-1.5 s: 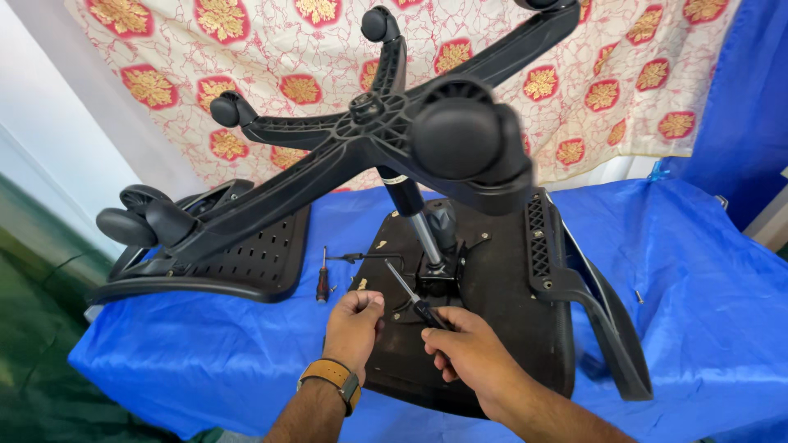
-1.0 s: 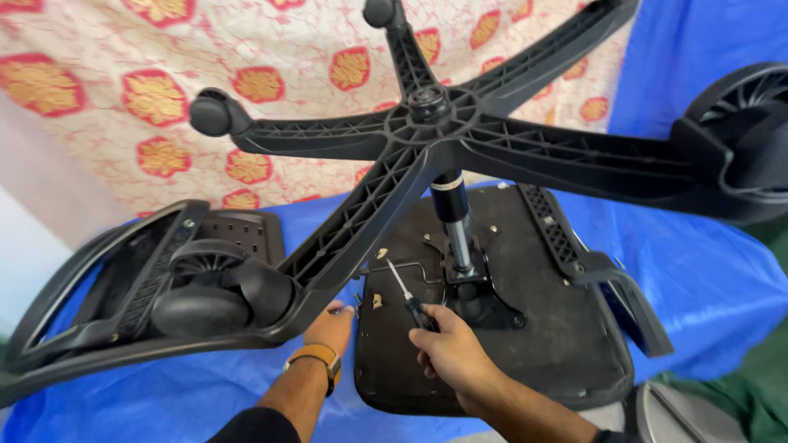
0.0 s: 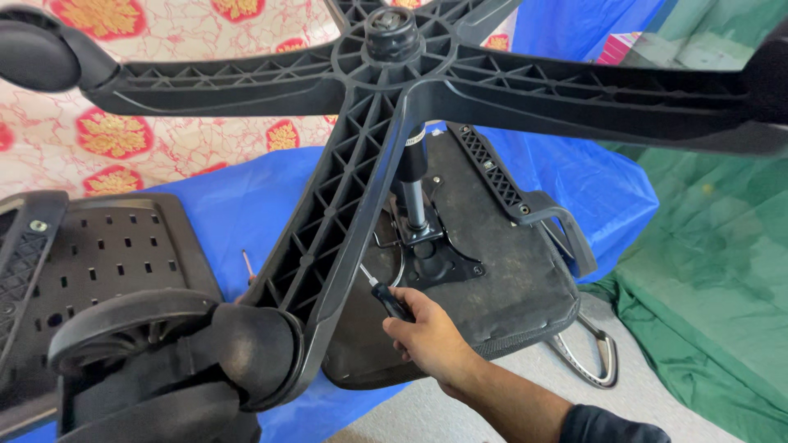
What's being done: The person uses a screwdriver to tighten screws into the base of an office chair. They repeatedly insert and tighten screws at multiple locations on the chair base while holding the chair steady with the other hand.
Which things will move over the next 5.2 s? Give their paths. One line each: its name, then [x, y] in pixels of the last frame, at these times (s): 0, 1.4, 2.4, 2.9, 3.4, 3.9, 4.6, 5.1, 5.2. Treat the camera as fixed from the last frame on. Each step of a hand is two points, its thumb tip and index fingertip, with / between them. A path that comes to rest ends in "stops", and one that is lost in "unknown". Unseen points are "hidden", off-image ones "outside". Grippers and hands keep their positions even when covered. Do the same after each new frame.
black-handled screwdriver: [384, 295] [679, 172] [559, 150] [533, 146] [512, 129] [485, 147] [509, 138] stops
dark red-handled screwdriver: [250, 273] [601, 181] [524, 158] [531, 146] [535, 147] [537, 150] [579, 118] [586, 119] [578, 111]
left hand: [306, 331]/[300, 333] [578, 201]/[574, 216] [514, 177]/[515, 191] [524, 166]/[520, 176] [529, 165]/[525, 174] [533, 169]/[528, 177] [561, 149]/[557, 149] [512, 149]/[517, 151] [511, 154]/[511, 158]
right hand: [386, 325]/[382, 298] [667, 200]/[651, 194] [560, 169]/[548, 167] [535, 165]/[524, 157] [513, 143]/[507, 134] [493, 163]/[483, 156] [582, 163]/[570, 134] [565, 149]/[568, 129] [560, 133]/[564, 120]

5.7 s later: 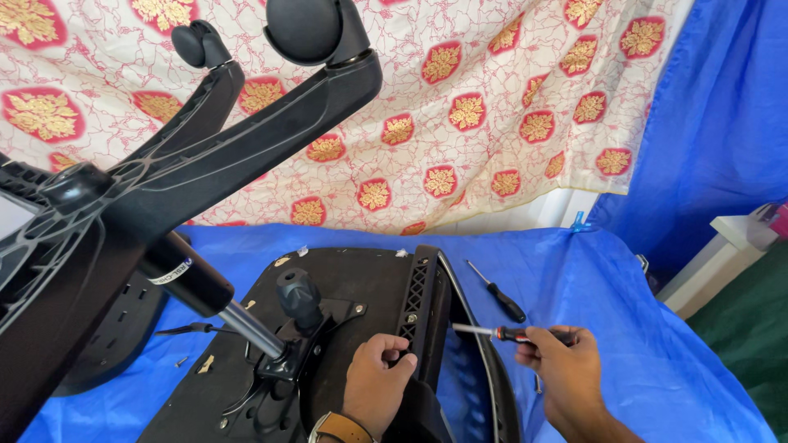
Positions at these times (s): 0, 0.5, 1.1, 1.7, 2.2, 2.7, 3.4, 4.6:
dark red-handled screwdriver: [517, 335] [447, 280] [398, 266] [391, 266] [401, 274] [397, 269] [392, 278] [397, 272]
left hand: [413, 357]/[404, 344] [409, 327]/[400, 315] [408, 324]/[407, 319] [407, 325]/[409, 321] [407, 326]/[408, 322] [409, 323]/[409, 318] [378, 327]/[380, 323] [260, 285]/[262, 296]
right hand: [535, 327]/[548, 328] [455, 265]/[473, 242] [388, 261]/[383, 231] [380, 263]/[373, 236] [382, 229]/[387, 245] [378, 218]/[375, 235] [368, 235]/[384, 254] [383, 212]/[389, 238]

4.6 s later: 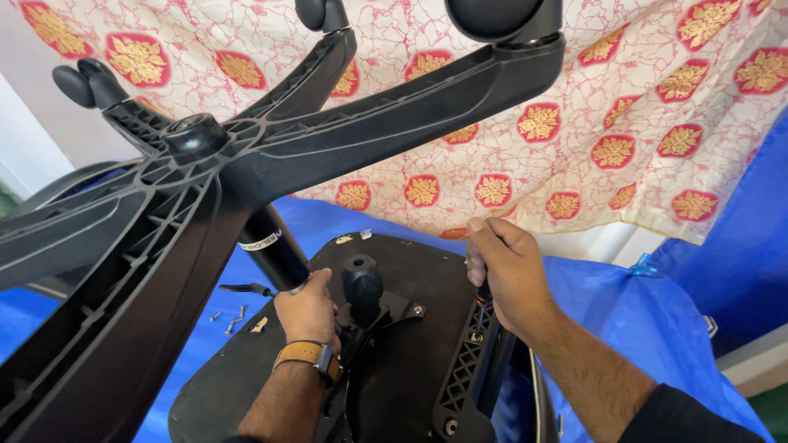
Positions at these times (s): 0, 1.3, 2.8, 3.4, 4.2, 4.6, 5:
dark red-handled screwdriver: [483, 290] [454, 286] [670, 401] [666, 404] [659, 385] [639, 379] [688, 397]
left hand: [326, 269]/[327, 280] [332, 272]/[330, 288] [463, 359]/[462, 347] [457, 340]/[461, 336] [455, 343]/[454, 360] [458, 353]/[447, 359] [446, 368]/[437, 376]
right hand: [479, 221]/[480, 251] [474, 214]/[474, 240] [636, 283]/[595, 294] [588, 293]/[571, 302] [613, 381]/[618, 379] [579, 382]/[580, 366] [531, 341]/[534, 327]

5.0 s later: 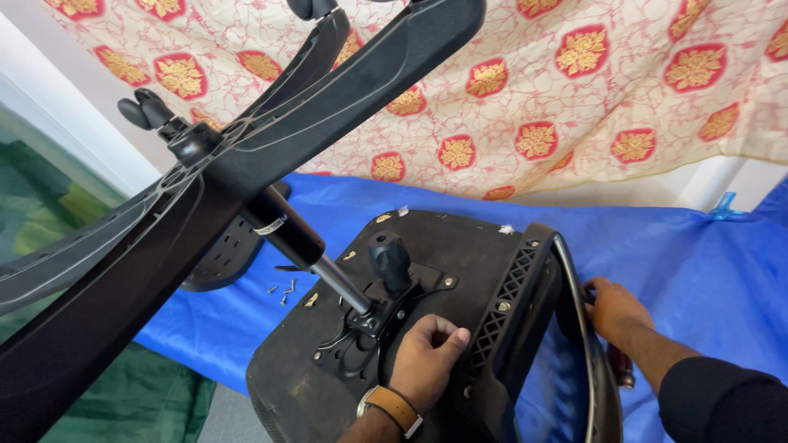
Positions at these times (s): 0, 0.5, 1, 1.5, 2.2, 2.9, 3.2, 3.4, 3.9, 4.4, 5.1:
black-handled screwdriver: [596, 296] [603, 288] [604, 338] [580, 316] [580, 326] [575, 303] [572, 284] [568, 279] [558, 282] [552, 289] [573, 273]
left hand: [465, 332]/[458, 339] [554, 347]/[494, 286] [537, 335]/[500, 293] [548, 335]/[493, 290] [536, 337]/[484, 294] [531, 340]/[478, 306] [534, 322]/[480, 292] [536, 315]/[481, 284] [524, 300]/[482, 288] [518, 296]/[475, 286] [511, 304]/[474, 287]
right hand: [582, 303]/[587, 288] [599, 297]/[606, 302] [594, 356]/[612, 371] [561, 332]/[579, 341] [569, 339]/[583, 349] [564, 320]/[561, 331] [564, 300]/[551, 310] [558, 293]/[547, 305] [553, 298]/[539, 308] [548, 305]/[541, 315] [565, 294]/[576, 297]

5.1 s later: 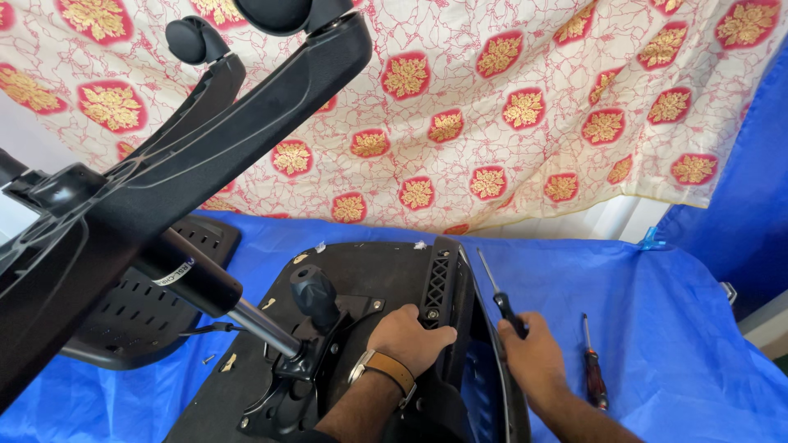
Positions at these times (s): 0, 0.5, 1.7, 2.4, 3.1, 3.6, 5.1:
black-handled screwdriver: [504, 303] [469, 270] [416, 253] [419, 266] [417, 268] [406, 277] [420, 279]
left hand: [450, 336]/[416, 322] [451, 336]/[423, 327] [450, 336]/[424, 326] [450, 339]/[421, 331] [454, 339]/[422, 333] [450, 341]/[413, 330] [453, 352]/[409, 333]
right hand: [500, 323]/[510, 326] [474, 257]/[483, 243] [400, 245]/[400, 210] [400, 247]/[401, 236] [398, 213]/[399, 219] [375, 203]/[383, 234] [398, 212]/[399, 232]

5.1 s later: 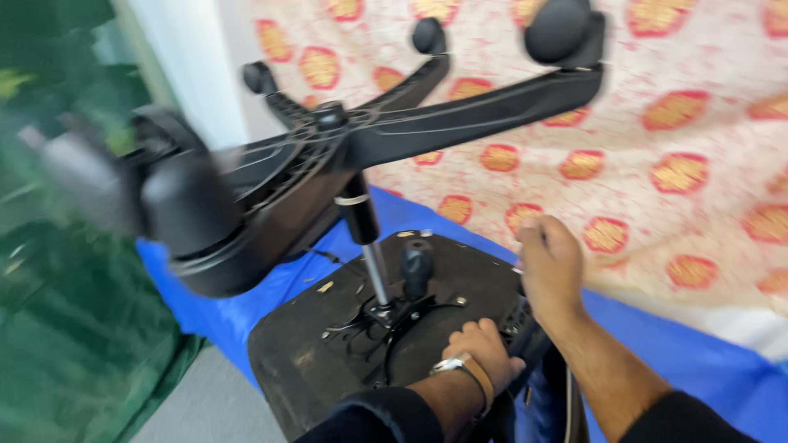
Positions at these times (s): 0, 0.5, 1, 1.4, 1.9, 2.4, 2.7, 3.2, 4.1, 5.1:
left hand: [522, 367]/[484, 334] [519, 364]/[481, 336] [518, 369]/[479, 339] [522, 367]/[482, 332] [521, 372]/[477, 334] [523, 366]/[483, 333] [520, 369]/[481, 335] [522, 366]/[480, 333] [518, 367]/[479, 334] [531, 345]/[493, 320]
right hand: [527, 221]/[519, 238] [509, 210]/[504, 235] [521, 209]/[516, 237] [521, 218]/[516, 221] [525, 205]/[516, 235] [504, 213]/[494, 226] [517, 213]/[507, 226] [522, 216]/[512, 235] [522, 214]/[515, 232] [550, 217]/[534, 241]

